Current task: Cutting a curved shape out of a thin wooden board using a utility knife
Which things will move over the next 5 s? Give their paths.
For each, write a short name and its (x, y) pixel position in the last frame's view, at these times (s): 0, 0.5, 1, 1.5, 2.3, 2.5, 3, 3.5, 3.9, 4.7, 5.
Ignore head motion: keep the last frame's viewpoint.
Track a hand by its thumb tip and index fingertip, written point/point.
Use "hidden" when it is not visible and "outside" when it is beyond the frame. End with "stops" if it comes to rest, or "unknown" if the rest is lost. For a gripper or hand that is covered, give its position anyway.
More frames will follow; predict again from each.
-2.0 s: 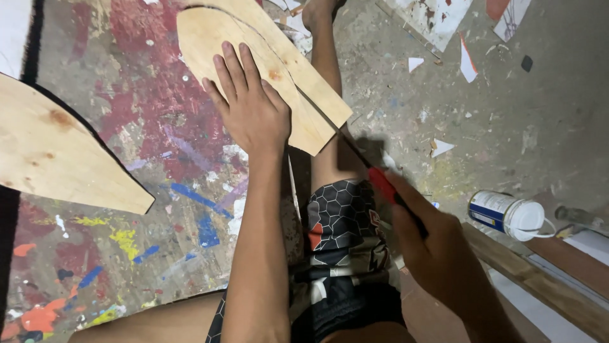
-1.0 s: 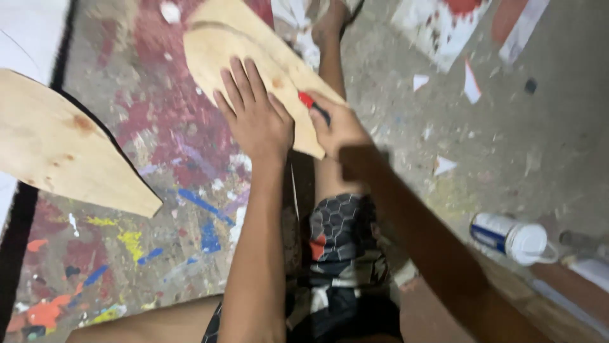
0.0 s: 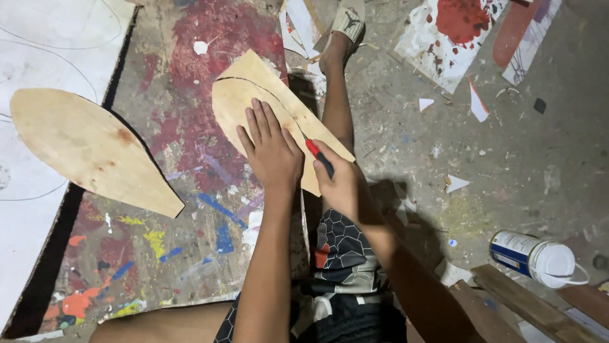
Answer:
knife with red and black handle: (311, 147) (328, 164) (376, 215) (381, 211) (366, 202) (378, 209) (372, 202) (373, 194) (364, 198) (353, 190) (352, 177)
thin wooden board with curved cut line: (276, 118) (275, 119) (267, 108) (264, 103) (260, 97) (260, 97) (261, 95) (261, 97) stops
left hand: (286, 130)/(266, 104) (284, 130)/(263, 102) (276, 117)/(250, 95) (272, 113)/(248, 91) (267, 105)/(241, 84) (267, 104)/(242, 84) (268, 103)/(242, 83) (270, 104)/(244, 84) (269, 105)/(245, 83) (270, 103)/(247, 81) (272, 102)/(250, 79)
right hand: (315, 163)/(311, 138) (334, 175)/(324, 152) (397, 249)/(386, 210) (406, 246)/(394, 211) (383, 233)/(375, 204) (396, 239)/(388, 208) (388, 231)/(380, 202) (390, 220)/(381, 191) (382, 223)/(372, 192) (367, 215)/(358, 183) (370, 203)/(362, 173)

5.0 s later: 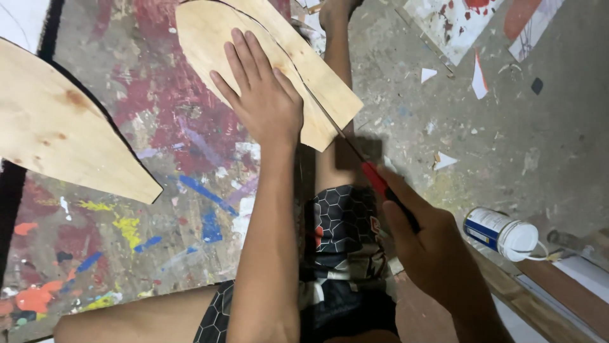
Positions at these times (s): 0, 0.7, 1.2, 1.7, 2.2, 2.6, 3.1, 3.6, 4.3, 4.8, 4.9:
knife with red and black handle: (370, 172) (377, 192) (375, 187) (375, 179) (361, 164) (370, 185) (350, 153) (349, 142) (365, 176) (370, 175) (368, 171)
thin wooden board with curved cut line: (265, 57) (262, 55) (265, 53) (261, 45) (265, 43) (270, 52) (268, 45) (264, 46) (269, 49) (270, 59) (270, 59)
left hand: (273, 66)/(245, 31) (273, 61)/(244, 28) (273, 58)/(245, 23) (273, 57)/(244, 22) (275, 59)/(244, 24) (278, 62)/(254, 24) (278, 58)/(251, 21) (278, 59)/(249, 21) (286, 123)/(275, 88) unknown
right hand: (390, 207)/(382, 167) (389, 216)/(382, 179) (386, 212)/(379, 177) (387, 210)/(378, 173) (375, 196)/(365, 166) (384, 209)/(374, 212) (360, 189)/(362, 158) (363, 173)/(358, 141) (366, 214)/(374, 172) (375, 211)/(374, 168) (374, 211)/(372, 166)

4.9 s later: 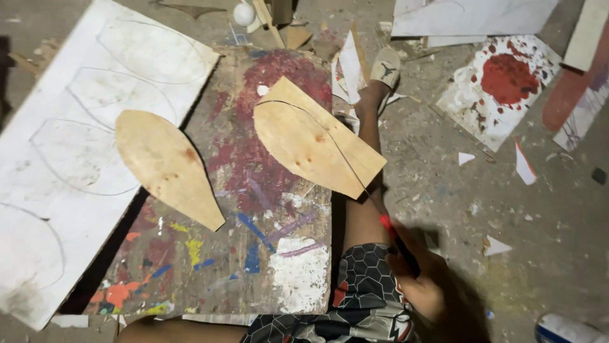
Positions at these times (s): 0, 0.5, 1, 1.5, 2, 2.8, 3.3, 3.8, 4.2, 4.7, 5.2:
knife with red and black handle: (386, 224) (392, 218) (385, 220) (374, 193) (403, 231) (403, 229) (373, 192) (414, 236) (416, 229) (428, 229) (376, 190)
thin wooden board with curved cut line: (315, 138) (315, 138) (314, 139) (313, 137) (312, 134) (311, 136) (308, 132) (309, 131) (307, 130) (313, 126) (315, 134)
right hand: (391, 260)/(389, 219) (397, 249)/(394, 214) (385, 253)/(390, 222) (387, 224)/(389, 218) (415, 267)/(414, 232) (417, 252)/(410, 226) (379, 225)/(381, 215) (434, 268)/(431, 240) (436, 260)/(433, 234) (445, 264)/(439, 238) (388, 219)/(390, 209)

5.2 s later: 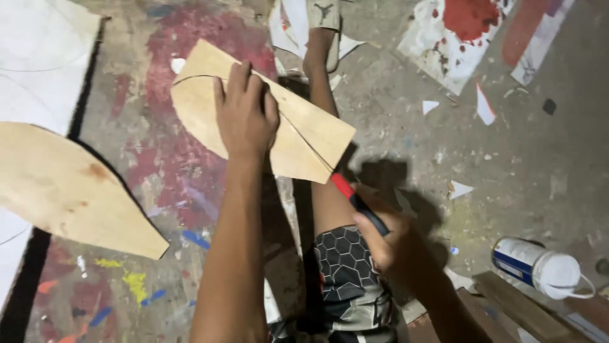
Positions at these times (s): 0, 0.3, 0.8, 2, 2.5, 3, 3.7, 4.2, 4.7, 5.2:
knife with red and black handle: (341, 184) (328, 179) (322, 212) (323, 196) (354, 243) (363, 216) (299, 160) (349, 227) (295, 163) (362, 229)
thin wooden board with curved cut line: (259, 114) (249, 106) (257, 131) (256, 129) (252, 125) (248, 123) (252, 122) (246, 120) stops
left hand: (266, 92)/(260, 88) (264, 90)/(259, 88) (276, 139)/(278, 105) (282, 139)/(287, 111) (277, 134)/(273, 101) (277, 135)/(277, 103) (279, 131)/(280, 101) (274, 131)/(265, 96) stops
right hand: (358, 217)/(359, 204) (342, 216)/(341, 185) (330, 254)/(333, 212) (342, 224)/(340, 196) (375, 280)/(363, 240) (387, 242)/(373, 211) (312, 167)/(306, 149) (370, 271)/(357, 233) (312, 180)/(293, 162) (392, 263)/(376, 229)

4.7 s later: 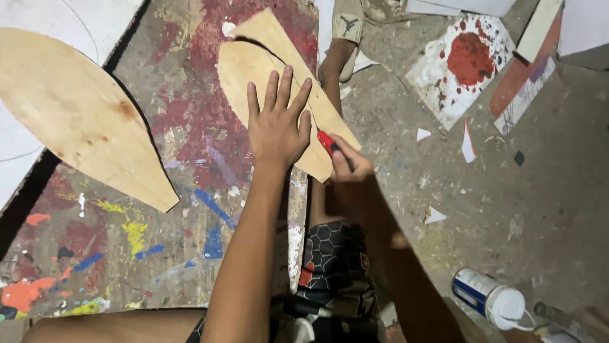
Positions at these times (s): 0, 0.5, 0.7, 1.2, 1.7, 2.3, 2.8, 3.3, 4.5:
knife with red and black handle: (324, 141) (377, 210) (374, 208) (335, 152) (330, 147) (323, 138) (349, 172) (351, 168) (325, 136)
right hand: (338, 159)/(323, 140) (403, 243)/(389, 214) (397, 239)/(384, 210) (345, 163)/(332, 146) (337, 159)/(334, 140) (329, 157)/(328, 137) (364, 197)/(358, 170) (365, 181)/(352, 161) (334, 147)/(328, 132)

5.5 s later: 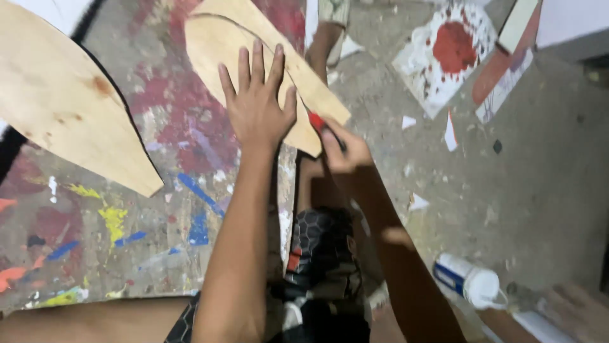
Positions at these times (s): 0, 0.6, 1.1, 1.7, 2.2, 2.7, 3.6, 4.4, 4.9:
knife with red and black handle: (316, 121) (350, 180) (353, 167) (318, 111) (330, 135) (356, 176) (334, 140) (329, 131) (338, 138)
thin wooden board with curved cut line: (261, 68) (263, 57) (260, 55) (267, 49) (265, 55) (265, 56) (267, 47) (260, 54) (260, 50)
left hand: (296, 83)/(277, 42) (288, 72)/(264, 28) (297, 72)/(297, 36) (300, 69)/(307, 34) (298, 73)/(303, 37) (299, 73)/(304, 38) (295, 70)/(295, 31) (300, 66)/(301, 30) (297, 65)/(298, 32)
right hand: (329, 135)/(321, 115) (366, 213)/(355, 181) (374, 197)/(361, 166) (329, 130)/(317, 110) (346, 165)/(337, 138) (375, 203)/(365, 174) (347, 179)/(341, 150) (347, 146)/(337, 131) (351, 164)/(344, 140)

